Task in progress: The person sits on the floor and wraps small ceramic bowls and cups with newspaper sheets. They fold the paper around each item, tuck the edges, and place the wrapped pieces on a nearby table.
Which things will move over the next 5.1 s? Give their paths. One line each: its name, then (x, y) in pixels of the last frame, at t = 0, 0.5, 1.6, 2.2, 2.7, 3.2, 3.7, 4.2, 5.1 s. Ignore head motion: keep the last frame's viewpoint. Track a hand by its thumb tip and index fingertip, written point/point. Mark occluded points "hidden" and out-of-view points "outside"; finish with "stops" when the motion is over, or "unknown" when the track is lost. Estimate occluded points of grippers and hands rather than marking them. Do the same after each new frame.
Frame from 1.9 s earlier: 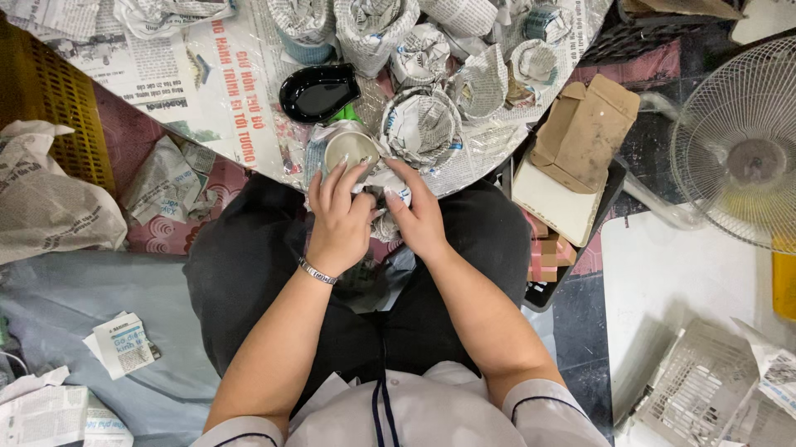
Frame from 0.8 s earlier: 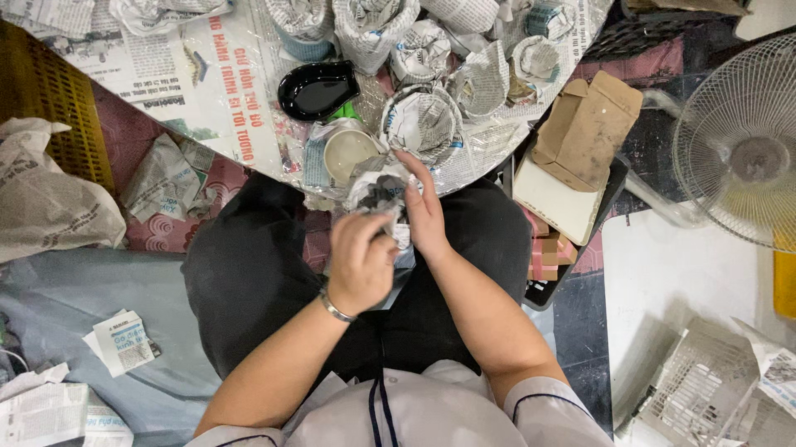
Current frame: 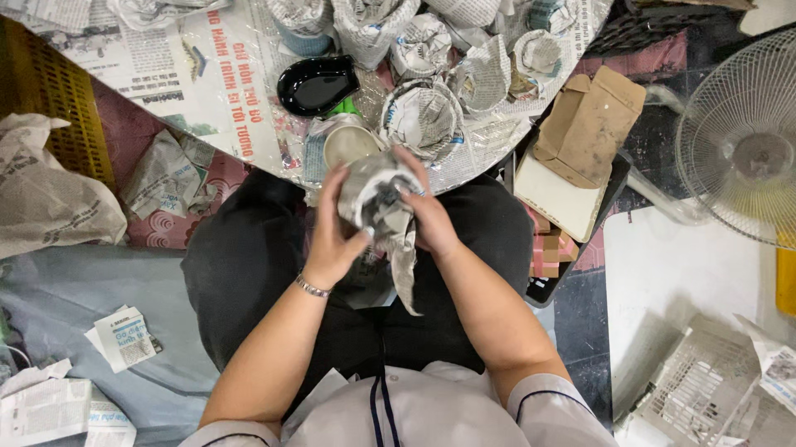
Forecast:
light blue ceramic mug: hidden hidden hidden hidden hidden hidden hidden (267, 57) (255, 114)
large newspaper sheet with blue headlines: (379, 199) (361, 206) (333, 197) (335, 165) (363, 193) (318, 192) (243, 182) (196, 177) (337, 293)
left hand: (371, 232)/(338, 176) (361, 212)/(317, 176) (260, 194)/(259, 161) (302, 203)/(253, 176) (348, 222)/(324, 181) (260, 208)/(264, 175) (160, 218)/(157, 182) (94, 250)/(91, 224) (204, 392)/(231, 358)
right hand: (404, 193)/(400, 150) (392, 247)/(395, 188) (417, 204)/(412, 199) (360, 245)/(361, 232) (373, 216)/(374, 216) (330, 216)/(345, 218) (295, 184)/(319, 186) (290, 79)/(295, 107) (432, 362)/(495, 299)

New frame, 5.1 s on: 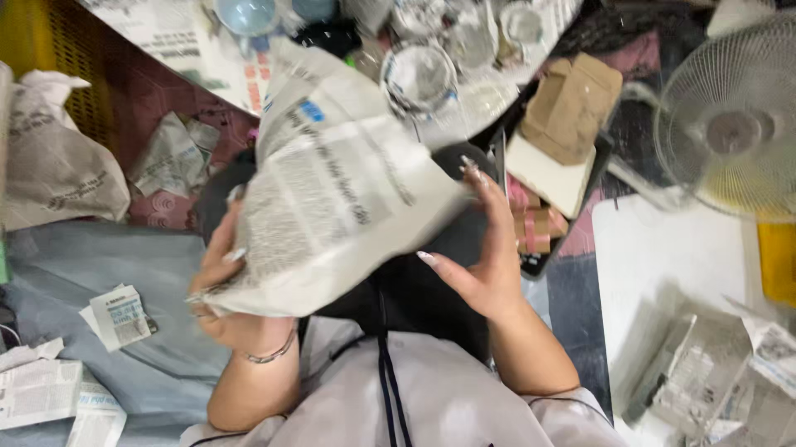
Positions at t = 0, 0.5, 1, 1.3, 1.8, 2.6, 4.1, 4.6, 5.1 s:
large newspaper sheet with blue headlines: (330, 186) (409, 222) (432, 213) (437, 253) (446, 290) (450, 252) stops
left hand: (203, 271)/(228, 238) (381, 307)/(424, 257) (401, 240)/(358, 185) (398, 207)/(396, 203) (367, 258)/(360, 265) (484, 294)/(512, 239) (384, 262)/(429, 251) (398, 265)/(410, 255) (404, 244)/(396, 241)
right hand: (424, 263)/(478, 185) (433, 328)/(456, 261) (498, 247)/(489, 227) (557, 231)/(499, 214) (502, 259)/(493, 228) (533, 231)/(531, 210) (522, 280)/(522, 274) (537, 265)/(535, 258) (523, 265)/(522, 253)

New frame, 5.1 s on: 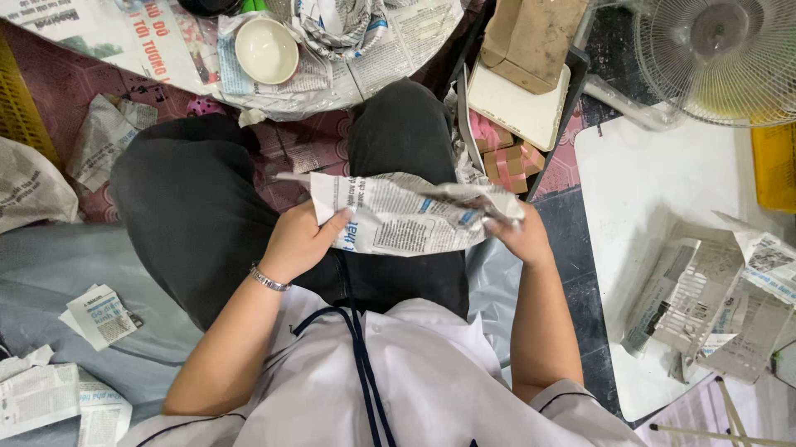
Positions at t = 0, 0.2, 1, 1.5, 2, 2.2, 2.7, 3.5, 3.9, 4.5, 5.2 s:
large newspaper sheet with blue headlines: (410, 214) (411, 209) (400, 195) (405, 188) (400, 191) (391, 188) (398, 194) (411, 217) (419, 194) stops
left hand: (346, 215)/(342, 212) (337, 202)/(329, 214) (325, 187)/(322, 202) (402, 213)/(418, 178) (424, 245)/(421, 179) (420, 245)/(420, 182) (396, 268)/(434, 213) (376, 266)/(414, 254) (385, 246)/(405, 229) (385, 198)/(374, 180) (376, 194)/(365, 215)
right hand: (491, 221)/(489, 208) (497, 202)/(493, 195) (501, 195)/(496, 205) (485, 191)/(488, 207) (507, 199)/(529, 185) (424, 211)/(417, 188) (436, 187)/(440, 130) (476, 247)/(455, 243) (452, 241)/(454, 230) (455, 205)/(452, 201) (448, 192)/(456, 192)

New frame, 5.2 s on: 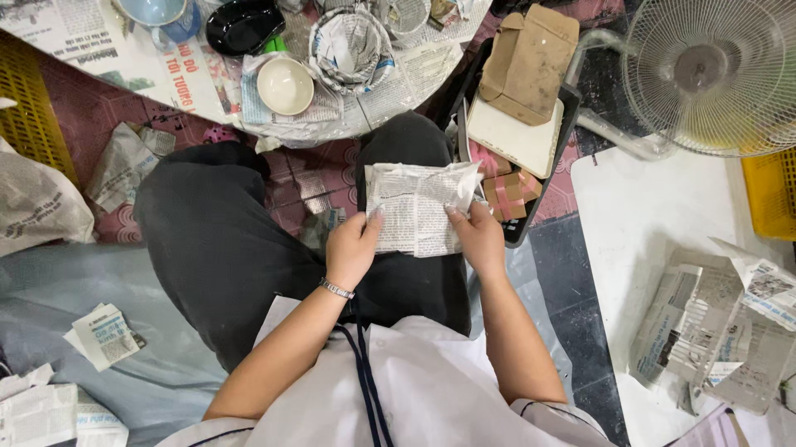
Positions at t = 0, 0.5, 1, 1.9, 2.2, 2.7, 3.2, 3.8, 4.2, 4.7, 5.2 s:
large newspaper sheet with blue headlines: (419, 209) (419, 209) (414, 205) (416, 214) (429, 219) (417, 229) (417, 249) (410, 227) (377, 210) (245, 96) (271, 107)
small red bowl with cream interior: (285, 86) (285, 86) (285, 86) (285, 86) (285, 86) (285, 86) (285, 86) (285, 86) (285, 86) (300, 86) (315, 86)
left hand: (381, 213)/(370, 233) (434, 240)/(439, 197) (424, 248)/(400, 184) (401, 225)/(357, 173) (411, 248)/(386, 191) (382, 257)/(425, 251) (389, 283)/(415, 278) (391, 232)/(372, 226) (357, 218)/(351, 208) (228, 115)/(234, 103) (250, 122)/(241, 116)
right hand: (449, 211)/(457, 211) (454, 217)/(478, 204) (414, 216)/(419, 183) (447, 205)/(454, 195) (464, 222)/(467, 217) (467, 272)/(487, 220) (465, 263)/(442, 256) (444, 215)/(459, 222) (416, 198)/(445, 169) (298, 143)/(292, 124) (337, 129)/(329, 124)

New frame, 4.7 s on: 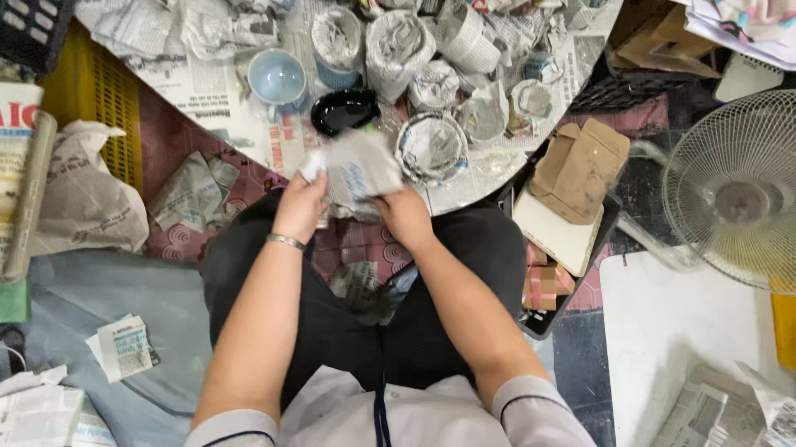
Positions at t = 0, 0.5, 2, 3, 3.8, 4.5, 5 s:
large newspaper sheet with blue headlines: (354, 168) (366, 173) (368, 183) stops
small red bowl with cream interior: (401, 168) (424, 176) (368, 156) (369, 139) stops
crumpled newspaper wrapper: (432, 147) (432, 147) (432, 147) (425, 148) (363, 188) stops
left hand: (321, 168)/(326, 156) (332, 172)/(325, 165) (343, 183)/(323, 154) (348, 177)/(339, 147) (371, 195)/(360, 157) (357, 188)/(359, 155) (370, 193)/(363, 161)
right hand: (375, 202)/(374, 184) (422, 204)/(419, 201) (382, 191)/(364, 161) (423, 185)/(422, 175) (373, 212)/(375, 187) (374, 203)/(369, 186) (377, 216)/(374, 194)

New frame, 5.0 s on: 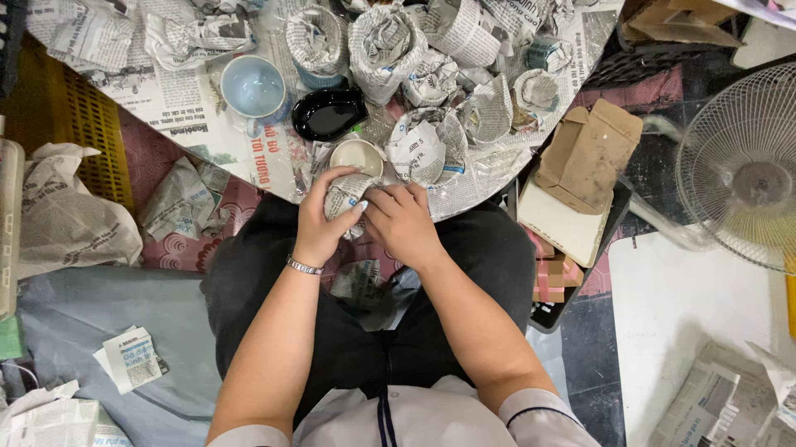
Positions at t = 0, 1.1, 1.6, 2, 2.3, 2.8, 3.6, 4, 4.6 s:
white bowl with teal center: hidden (333, 188) (330, 190) (328, 191) (351, 193) (380, 195) (360, 201) (322, 196) (181, 125)
crumpled newspaper wrapper: (351, 200) (358, 186) (342, 191) (346, 190) (375, 216) (365, 179) (397, 178) (381, 206) (403, 181)
left hand: (361, 206)/(352, 171) (303, 179)/(322, 161) (347, 200)/(314, 162) (317, 193)/(313, 161) (358, 211)/(360, 190) (309, 179)/(315, 168) (355, 216)/(348, 183) (301, 195)/(317, 179) (165, 136)/(164, 126)
right hand: (371, 226)/(366, 205) (404, 186)/(408, 174) (357, 227)/(365, 202) (371, 210)/(378, 199) (381, 214)/(384, 207) (392, 195)/(385, 205) (375, 209)/(374, 212) (362, 215)/(377, 177) (410, 187)/(410, 187)

